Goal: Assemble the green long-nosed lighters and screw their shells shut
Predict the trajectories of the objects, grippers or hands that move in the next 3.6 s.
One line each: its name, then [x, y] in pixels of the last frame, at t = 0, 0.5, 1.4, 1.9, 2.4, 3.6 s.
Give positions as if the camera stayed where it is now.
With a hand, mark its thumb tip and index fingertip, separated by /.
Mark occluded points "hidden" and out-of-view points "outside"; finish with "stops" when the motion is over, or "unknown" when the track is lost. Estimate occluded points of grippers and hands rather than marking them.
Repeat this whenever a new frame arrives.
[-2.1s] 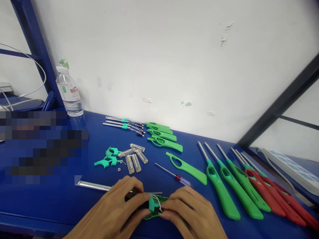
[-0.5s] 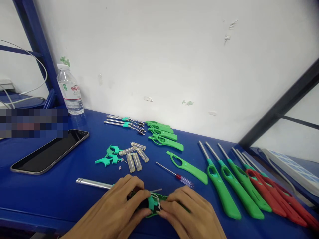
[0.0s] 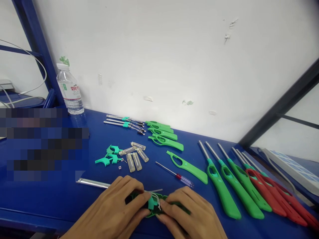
clear plastic gas tank: [131, 163] [131, 163] [131, 163] [129, 162] [130, 161] [182, 193]
left hand: [139, 201]/[152, 199] [124, 167]/[130, 169] [129, 163]/[127, 155] [127, 164]/[126, 154] [128, 164]/[127, 153] [122, 165]/[125, 173]
right hand: [162, 210]/[160, 209] [162, 212]/[159, 208] [171, 199]/[168, 198] [169, 201]/[166, 198] [168, 203]/[167, 199] [180, 177]/[178, 192]

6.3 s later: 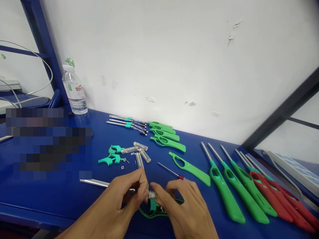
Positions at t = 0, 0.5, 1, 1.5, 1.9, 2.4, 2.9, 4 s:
clear plastic gas tank: [156, 197] [158, 195] [161, 192] [160, 202] [161, 201] [161, 203] [159, 210] [181, 192]
left hand: [153, 178]/[137, 201] [155, 184]/[157, 194] [155, 180]/[151, 192] [150, 186]/[153, 199] [151, 184]/[149, 200] [154, 184]/[152, 200] [150, 197]/[156, 205] [129, 181]/[140, 197]
right hand: [165, 194]/[153, 186] [167, 193]/[155, 183] [165, 196]/[158, 187] [162, 205]/[156, 207] [162, 203]/[157, 207] [162, 206]/[157, 205] [155, 216]/[157, 213] [168, 197]/[169, 200]

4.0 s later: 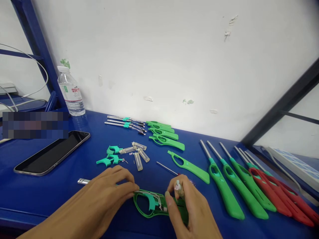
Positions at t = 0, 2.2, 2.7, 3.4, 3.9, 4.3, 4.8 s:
clear plastic gas tank: [180, 191] hidden [173, 196] [172, 197] [171, 198] stops
left hand: [127, 181]/[139, 196] [152, 185]/[161, 190] [154, 188]/[161, 194] [151, 190]/[160, 196] [152, 191]/[161, 199] [151, 191]/[160, 198] [152, 183]/[157, 196]

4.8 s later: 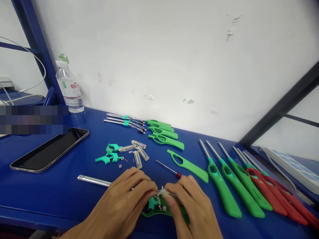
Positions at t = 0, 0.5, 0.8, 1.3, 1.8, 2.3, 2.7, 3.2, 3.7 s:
clear plastic gas tank: [169, 195] [170, 196] [175, 198] [173, 199] [171, 201] stops
left hand: [152, 182]/[157, 194] [148, 183]/[159, 188] [134, 188]/[151, 193] [150, 205]/[153, 198] [144, 203]/[155, 198] [147, 201]/[154, 197] [144, 202]/[155, 195] [129, 213]/[159, 199] [138, 211]/[158, 199]
right hand: [168, 193]/[163, 193] [167, 195]/[162, 190] [169, 198]/[165, 188] [170, 197]/[166, 195] [173, 199]/[161, 194] [175, 201]/[160, 193] [175, 201]/[160, 194] [176, 202]/[159, 193] [173, 201]/[159, 193]

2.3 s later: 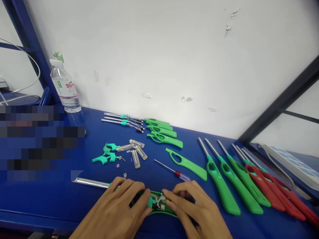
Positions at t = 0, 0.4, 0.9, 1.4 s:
left hand: [145, 201]/[152, 196] [142, 201]/[153, 194] [127, 212]/[158, 198] [137, 210]/[156, 198]

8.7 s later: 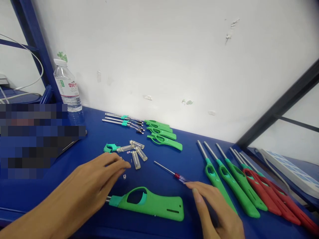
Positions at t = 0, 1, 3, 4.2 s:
screwdriver with red and clear handle: [176, 175] [177, 175] [208, 188] hidden
left hand: [123, 167]/[133, 169] [119, 157]/[118, 165] [134, 169]/[126, 183] [151, 190]/[152, 198]

